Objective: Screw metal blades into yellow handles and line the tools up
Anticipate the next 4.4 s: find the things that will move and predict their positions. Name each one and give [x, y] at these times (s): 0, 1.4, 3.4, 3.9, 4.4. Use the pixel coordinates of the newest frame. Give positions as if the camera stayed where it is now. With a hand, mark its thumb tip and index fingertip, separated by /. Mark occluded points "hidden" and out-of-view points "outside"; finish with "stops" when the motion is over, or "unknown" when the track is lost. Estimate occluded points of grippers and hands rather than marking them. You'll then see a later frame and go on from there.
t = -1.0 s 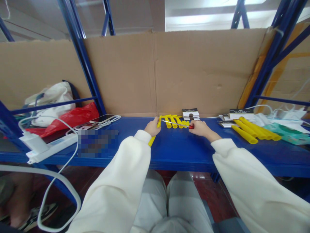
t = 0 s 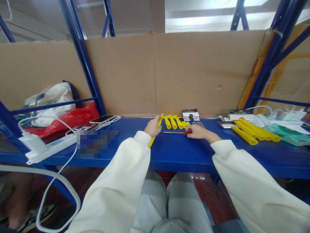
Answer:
yellow scraper handle: [155, 131] [173, 127] [174, 130] stops
left hand: [160, 126]/[162, 119] [177, 124]/[178, 117] [179, 127]/[179, 121] stops
right hand: [188, 135]/[186, 134] [192, 122]/[192, 124] [201, 121]/[197, 123] [197, 124]/[194, 127] [195, 124]/[193, 125]

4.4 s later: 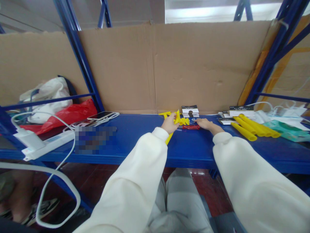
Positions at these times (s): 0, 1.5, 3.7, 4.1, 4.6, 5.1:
yellow scraper handle: [173, 126] [190, 122] [171, 124] stops
left hand: [178, 124]/[179, 117] [198, 116]/[198, 116] [175, 127]/[181, 121] stops
right hand: [195, 120]/[192, 121] [204, 115]/[200, 114] [191, 118]/[188, 119] [183, 121]/[184, 124] [197, 115]/[196, 119] [201, 119]/[204, 120]

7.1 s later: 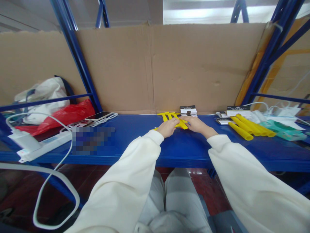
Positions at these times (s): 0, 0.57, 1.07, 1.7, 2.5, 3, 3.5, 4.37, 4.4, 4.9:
yellow scraper handle: [172, 124] [172, 125] [172, 125] [172, 126] [170, 121] [170, 121] [171, 120] [160, 116] stops
left hand: [174, 128]/[179, 124] [175, 128]/[180, 126] [175, 128]/[181, 125] [175, 128]/[182, 127] [169, 122]/[174, 117] [170, 123]/[175, 118] [169, 124]/[171, 114] [162, 117]/[162, 113] [162, 117]/[162, 113] [165, 120]/[162, 117]
right hand: [185, 123]/[177, 118] [183, 123]/[176, 121] [184, 123]/[177, 120] [185, 123]/[177, 121] [184, 119]/[185, 115] [184, 116]/[182, 115] [175, 119]/[177, 121] [188, 106]/[189, 110] [188, 107]/[189, 110] [186, 109]/[187, 111]

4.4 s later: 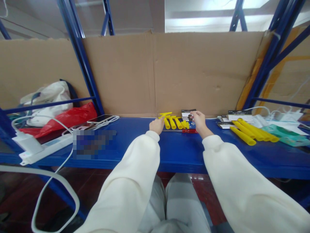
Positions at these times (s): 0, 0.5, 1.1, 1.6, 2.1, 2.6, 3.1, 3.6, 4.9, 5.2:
yellow scraper handle: [251, 129] [251, 129] [251, 129] [251, 129] [251, 129] [251, 129] [251, 129] [254, 131] [252, 128] [247, 123]
black and white card sleeve: [239, 115] [239, 115] [239, 115] [239, 115] [239, 115] [239, 115] [239, 115] [239, 115] [246, 117] [244, 113]
left hand: [163, 120]/[163, 117] [166, 124]/[163, 120] [167, 124]/[166, 125] [168, 125]/[169, 122] [166, 126]/[169, 123] [167, 127]/[170, 123] [167, 124]/[170, 121] [166, 125]/[171, 124] stops
right hand: [189, 110]/[190, 114] [188, 113]/[188, 114] [187, 113]/[188, 115] [187, 114]/[188, 115] [187, 114]/[188, 116] [187, 115]/[187, 116] [192, 112]/[192, 113] [231, 125]/[238, 121] [235, 126]/[243, 122] [236, 123]/[240, 118]

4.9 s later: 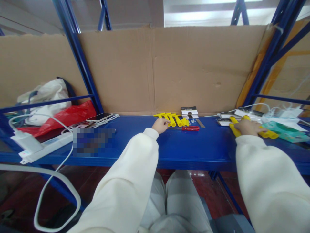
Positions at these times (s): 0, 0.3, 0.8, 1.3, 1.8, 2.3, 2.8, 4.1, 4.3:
yellow scraper handle: [251, 125] [247, 120] [219, 100] [175, 113] [173, 117] [176, 115] [175, 115] [157, 114] [156, 115]
black and white card sleeve: [246, 114] [244, 110] [215, 89] [165, 107] [162, 109] [167, 108] [169, 108] [172, 114] [171, 114]
left hand: [166, 123]/[170, 123] [166, 123]/[170, 123] [169, 117]/[164, 107] [165, 110]/[161, 106] [157, 110]/[151, 106] [162, 112]/[163, 112] [167, 111]/[167, 114] [171, 114]/[169, 115] [167, 114]/[167, 115]
right hand: [235, 123]/[242, 119] [236, 120]/[240, 115] [216, 106]/[214, 100] [177, 116]/[173, 109] [176, 120]/[171, 113] [178, 118]/[175, 111] [176, 118]/[173, 112] [177, 110]/[176, 111] [177, 111]/[178, 115]

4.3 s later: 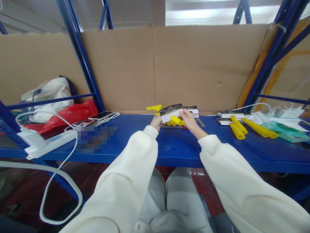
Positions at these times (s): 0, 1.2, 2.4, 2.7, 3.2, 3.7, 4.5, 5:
yellow scraper handle: [157, 113] [149, 114] [151, 113] [152, 114] [155, 115] [156, 115] [153, 115] [153, 115]
black and white card sleeve: [171, 113] [174, 117] [190, 110] [191, 106] [189, 113] stops
left hand: [168, 113]/[168, 114] [153, 111]/[155, 111] [154, 112]/[156, 113] [156, 112]/[158, 113] [159, 113]/[161, 113] [160, 114]/[162, 113] [154, 111]/[157, 111] [155, 111]/[157, 111]
right hand: [177, 110]/[179, 114] [180, 109]/[183, 111] [194, 106]/[198, 106] [195, 102]/[199, 101] [192, 114]/[190, 112] [193, 114]/[191, 107] [191, 116]/[189, 116] [186, 122]/[186, 123]

